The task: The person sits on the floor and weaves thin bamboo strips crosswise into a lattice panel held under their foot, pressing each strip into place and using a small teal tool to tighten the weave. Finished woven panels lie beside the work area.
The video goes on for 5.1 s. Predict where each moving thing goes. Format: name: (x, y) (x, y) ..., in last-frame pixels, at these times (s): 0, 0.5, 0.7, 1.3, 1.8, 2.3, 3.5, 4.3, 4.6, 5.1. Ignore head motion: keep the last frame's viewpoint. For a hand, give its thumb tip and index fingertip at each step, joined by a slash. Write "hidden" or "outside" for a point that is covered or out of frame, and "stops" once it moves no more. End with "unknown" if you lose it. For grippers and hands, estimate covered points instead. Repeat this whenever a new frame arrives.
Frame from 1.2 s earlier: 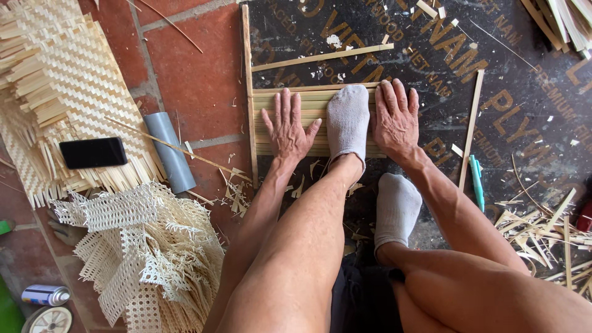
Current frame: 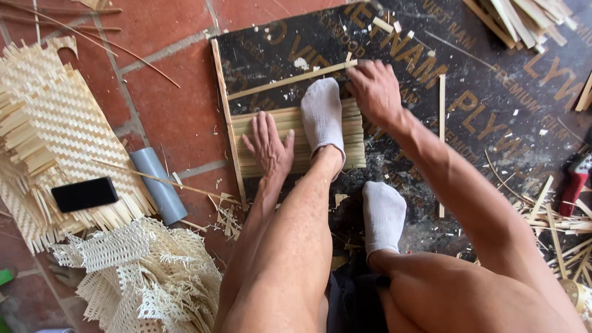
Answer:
thin flat bamboo strip: hidden hidden outside (345, 43) (296, 93) (295, 104) stops
thin flat bamboo strip: hidden hidden hidden hidden hidden hidden (380, 21) (294, 91) (292, 95) (293, 97)
left hand: (294, 131)/(267, 111) (293, 128)/(270, 111) (294, 124)/(269, 107) (297, 116)/(269, 102) (298, 115)/(270, 99) (298, 120)/(269, 103) (293, 114)/(269, 101) (294, 108)/(267, 93) (298, 110)/(270, 95) (294, 115)/(272, 97)
right hand: (342, 84)/(339, 70) (384, 35)/(385, 22) (505, 28)/(504, 31) (409, 58)/(406, 53) (348, 79)/(345, 77) (336, 92)/(338, 86) (417, 56)/(415, 56) (341, 77)/(339, 74) (337, 85)/(337, 76) (508, 29)/(512, 8)

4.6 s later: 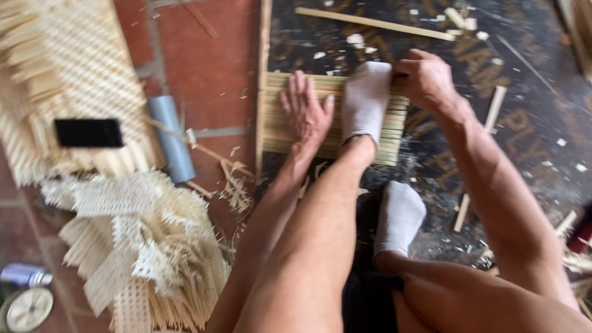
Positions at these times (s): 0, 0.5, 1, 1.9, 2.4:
thin flat bamboo strip: hidden hidden (562, 22) (330, 69) (335, 74)
right hand: (386, 77)/(388, 68) (581, 57)/outside (587, 44)/(581, 43) (386, 59)/(385, 58) (387, 69)/(388, 62)

